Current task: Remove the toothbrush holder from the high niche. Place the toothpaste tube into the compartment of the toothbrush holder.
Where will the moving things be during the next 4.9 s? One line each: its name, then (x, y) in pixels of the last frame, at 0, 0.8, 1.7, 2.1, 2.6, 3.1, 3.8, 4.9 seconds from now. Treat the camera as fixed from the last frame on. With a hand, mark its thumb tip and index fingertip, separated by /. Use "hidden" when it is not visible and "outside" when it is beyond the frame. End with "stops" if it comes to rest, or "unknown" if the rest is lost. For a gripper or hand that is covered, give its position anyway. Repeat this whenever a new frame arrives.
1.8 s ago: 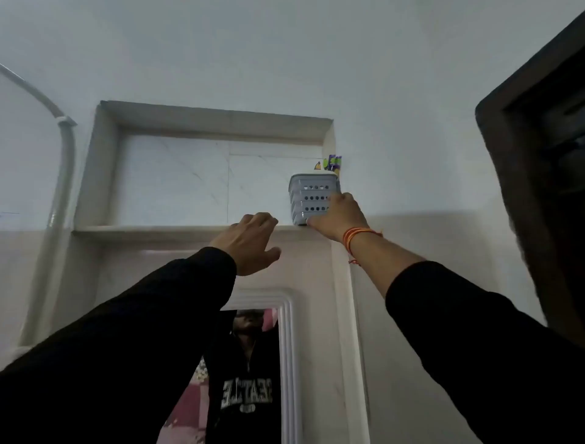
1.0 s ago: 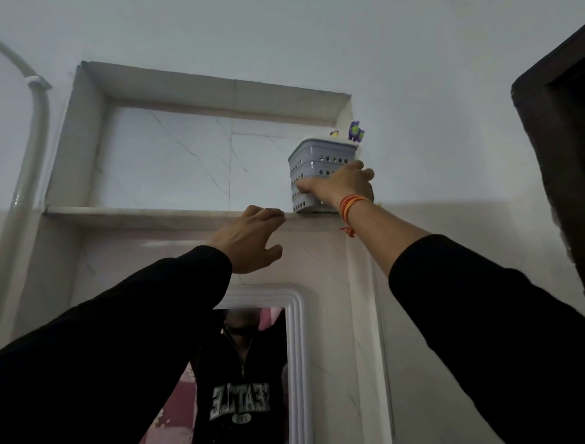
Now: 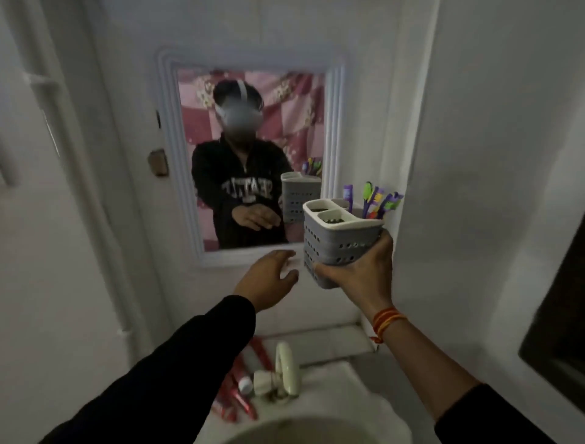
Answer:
grey toothbrush holder with brushes: (341, 240) (331, 367) (327, 365) (328, 372) (326, 366) (325, 365) (326, 367) (325, 370)
small red toothpaste tube: (261, 352) (238, 349) (316, 302) (342, 335) hidden hidden hidden hidden
slim red toothpaste tube: hidden (259, 318) (259, 318) (259, 318) (256, 326) (254, 331) (281, 320) hidden
left hand: (297, 272)/(292, 252) (276, 352)/(259, 347) (324, 310)/(311, 308) (338, 339)/(324, 345) (310, 326)/(309, 329) (240, 344)/(241, 339) (272, 334)/(273, 325) (294, 323)/(300, 319)
right hand: (312, 265)/(368, 226) (312, 413)/(350, 368) (322, 400)/(332, 357) (326, 405)/(333, 359) (325, 408)/(331, 367) (323, 400)/(331, 365) (323, 403)/(332, 366) (325, 410)/(331, 375)

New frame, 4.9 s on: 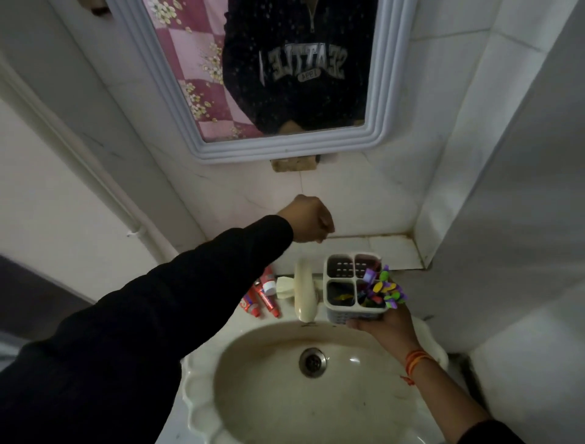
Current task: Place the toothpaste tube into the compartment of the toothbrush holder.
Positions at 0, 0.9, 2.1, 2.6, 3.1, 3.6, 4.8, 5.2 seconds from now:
red toothpaste tube with white cap: (267, 278) (271, 239) (339, 271) stops
thin red toothpaste tube with red cap: (266, 298) (266, 298) (266, 298) (266, 298) (266, 298) (271, 297) (331, 261) hidden
left hand: (320, 236)/(328, 232) (285, 248)/(269, 242) (280, 243)/(279, 241) (252, 282)/(260, 272) (256, 261)/(265, 264) (262, 295)/(267, 284) (333, 253)/(332, 250) (246, 264)/(240, 264)

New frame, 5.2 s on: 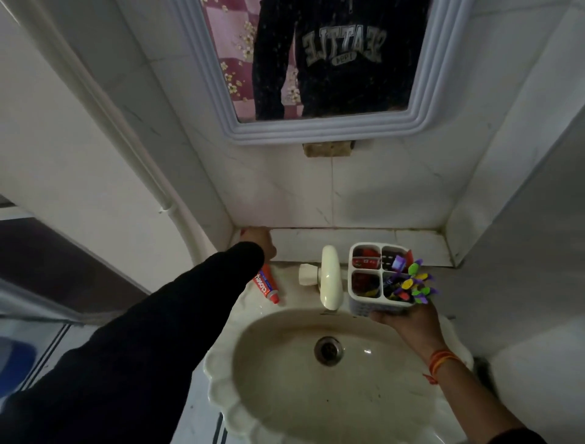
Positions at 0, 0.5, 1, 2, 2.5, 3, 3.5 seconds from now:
red and blue Colgate tube: (265, 283) (268, 286) (319, 205) (366, 284) stops
narrow red toothpaste tube: (246, 235) (246, 235) (246, 235) (258, 237) (261, 238) (347, 213) (370, 252)
left hand: (270, 249)/(264, 249) (284, 274)/(265, 269) (332, 211)/(315, 192) (293, 231)/(289, 232) (264, 253)/(251, 244) (365, 215)/(351, 206) (384, 222)/(366, 235)

